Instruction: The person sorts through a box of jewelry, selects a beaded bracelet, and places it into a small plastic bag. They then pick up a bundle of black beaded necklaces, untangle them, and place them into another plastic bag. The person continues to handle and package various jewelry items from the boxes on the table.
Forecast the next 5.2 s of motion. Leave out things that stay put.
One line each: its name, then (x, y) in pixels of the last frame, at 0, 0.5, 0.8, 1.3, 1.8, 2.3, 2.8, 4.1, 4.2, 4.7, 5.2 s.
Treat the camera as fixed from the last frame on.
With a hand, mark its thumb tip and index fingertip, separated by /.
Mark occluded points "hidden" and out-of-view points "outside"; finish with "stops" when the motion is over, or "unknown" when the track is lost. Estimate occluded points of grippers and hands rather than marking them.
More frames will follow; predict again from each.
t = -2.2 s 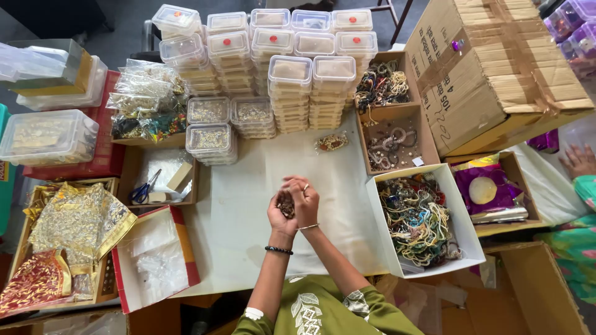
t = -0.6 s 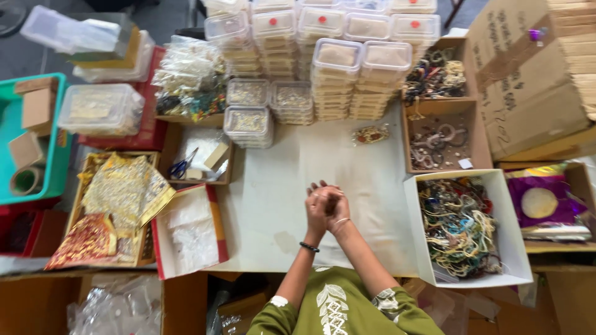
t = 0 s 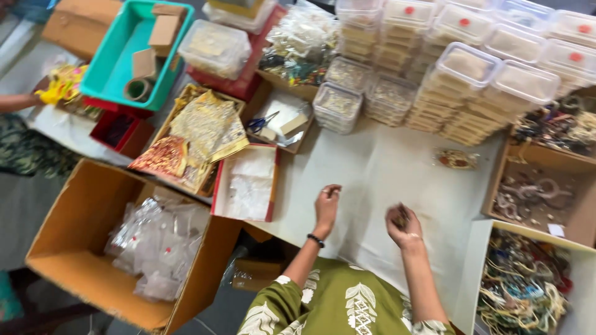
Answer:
brown beaded jewelry: (399, 218) (410, 253) (410, 251) hidden hidden hidden hidden hidden hidden hidden hidden
small clear plastic bag: hidden hidden hidden hidden hidden (276, 102) (264, 96) (359, 179) (357, 184) (367, 189) (390, 209)
red and white box of plastic bags: (247, 181) (234, 187) (237, 169) (239, 173) stops
left hand: (335, 191)/(339, 187) (262, 192)/(249, 188) (266, 187)/(254, 171) (282, 134)/(277, 125) (285, 113)/(279, 111) (281, 114)/(276, 113) (270, 106)/(271, 103) (361, 204)/(362, 200) (361, 203)/(362, 203) (358, 206)/(362, 208) (386, 244)/(379, 210)
right hand: (404, 205)/(404, 208) (416, 234)/(416, 244) (416, 233)/(415, 243) (415, 234)/(414, 244) (416, 235)/(413, 247) (415, 235)/(412, 247) (414, 237)/(412, 249) (428, 242)/(430, 253) stops

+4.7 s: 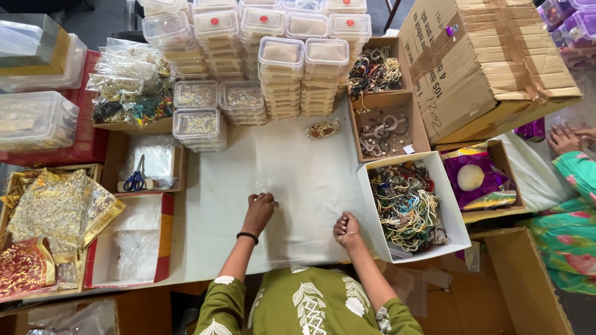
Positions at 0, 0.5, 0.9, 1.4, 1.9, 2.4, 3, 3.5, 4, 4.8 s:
brown beaded jewelry: hidden hidden hidden hidden hidden (307, 196) (301, 194) (290, 193) (277, 177) (284, 187)
small clear plastic bag: (272, 189) (298, 196) (293, 180) (289, 171) (291, 174) (287, 176) (285, 180) (285, 186) (284, 184) (287, 200)
left hand: (270, 207)/(275, 207) (307, 228)/(289, 202) (301, 206)/(295, 198) (304, 201)/(300, 185) (293, 192)/(293, 194) (292, 184)/(293, 184) (295, 184)/(294, 184) (253, 186)/(248, 185) (257, 188)/(257, 186) (274, 193)/(281, 192)
right hand: (343, 211)/(347, 220) (345, 210)/(349, 219) (347, 211)/(350, 220) (346, 211)/(348, 219) (344, 211)/(347, 219) (305, 186)/(297, 188) (308, 179)/(296, 183) (304, 214)/(299, 205) (280, 206)/(275, 186) (280, 221)/(271, 200)

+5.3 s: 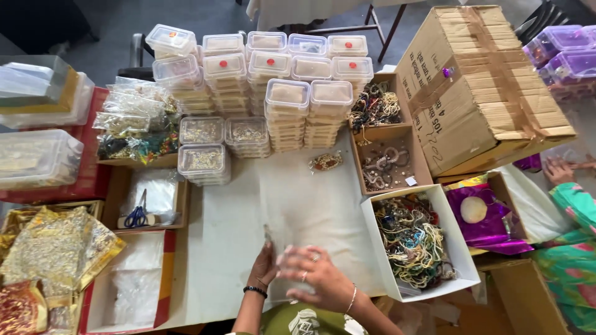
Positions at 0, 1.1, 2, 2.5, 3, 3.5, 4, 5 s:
brown beaded jewelry: hidden (301, 270) (299, 207) stops
small clear plastic bag: (270, 244) (298, 268) (299, 221) (301, 216) stops
left hand: (269, 244)/(280, 239) (278, 256)/(292, 251) (282, 249)/(291, 237) (284, 235)/(285, 233) (286, 225)/(282, 228) (314, 246)/(309, 227) (303, 241)/(302, 225) (292, 232)/(296, 226)
right hand: (288, 305)/(276, 282) (316, 253)/(314, 247) (322, 241)/(312, 236) (320, 229)/(320, 230) (317, 223)/(321, 224) (319, 225)/(323, 220) (317, 227)/(320, 213) (325, 229)/(319, 225)

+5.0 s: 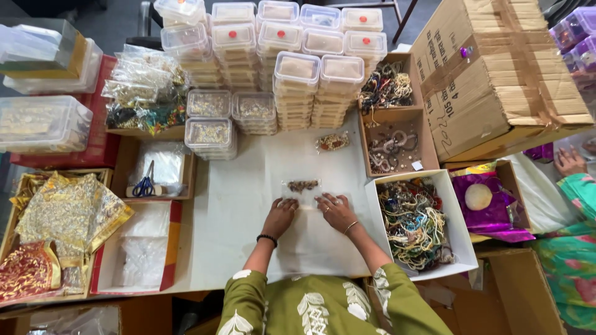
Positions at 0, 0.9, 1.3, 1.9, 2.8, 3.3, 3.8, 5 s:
brown beaded jewelry: (303, 185) (306, 211) (307, 213) hidden hidden (302, 208) (302, 229) (316, 210)
small clear plastic bag: (303, 193) (306, 211) (307, 213) (306, 215) (309, 206) (301, 208) (301, 230) (315, 211)
left hand: (291, 210)/(296, 205) (285, 205)/(285, 208) (308, 221)/(300, 203) (308, 225)/(297, 206) (295, 216)/(295, 205) (300, 218)/(303, 218) (301, 235)/(306, 229) unknown
right hand: (324, 210)/(319, 205) (322, 198)/(322, 195) (318, 199)/(318, 195) (305, 211)/(306, 196) (317, 219)/(319, 200) (312, 208)/(318, 190) (302, 208)/(307, 215) (332, 200)/(332, 204)

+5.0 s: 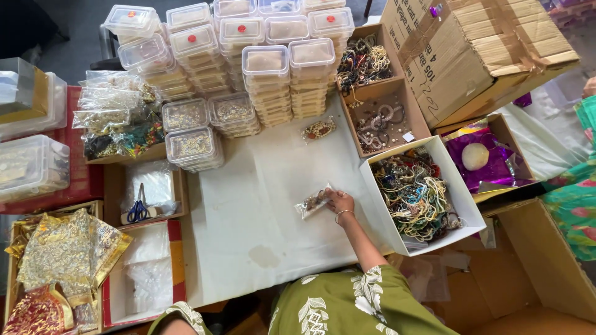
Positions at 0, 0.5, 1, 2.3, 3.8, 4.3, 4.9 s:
brown beaded jewelry: (315, 201) (315, 199) (310, 197) (322, 142) stops
small clear plastic bag: (314, 202) (313, 200) (309, 198) (321, 143) stops
pale pink beaded necklace: (381, 118) (381, 118) (381, 118) (381, 118) (407, 60) (368, 72) (411, 90)
right hand: (327, 188)/(328, 192) (326, 187)/(328, 190) (325, 185)/(325, 189) (330, 145)/(345, 135) (421, 24)/(430, 16) (386, 31)/(396, 21) (425, 61)/(430, 60)

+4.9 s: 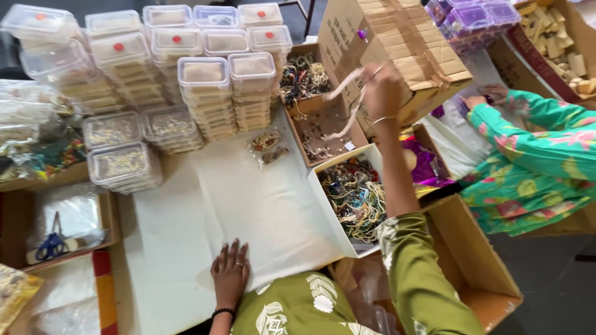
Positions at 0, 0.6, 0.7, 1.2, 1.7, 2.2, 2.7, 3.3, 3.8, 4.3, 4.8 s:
pale pink beaded necklace: (354, 98) (334, 138) stops
tangle of multicolored bead necklaces: (354, 199) (359, 194) (360, 194) (365, 199) (372, 201) (370, 200) (365, 200) stops
right hand: (363, 71)/(368, 71) (353, 216)/(349, 212) (368, 220)/(358, 216) (357, 157)/(367, 149) (348, 168)/(358, 159) (352, 193)/(355, 185) (350, 185)/(351, 176) (385, 171)/(386, 165) (360, 203)/(381, 184) (367, 181)/(368, 174) (370, 189)/(379, 188)

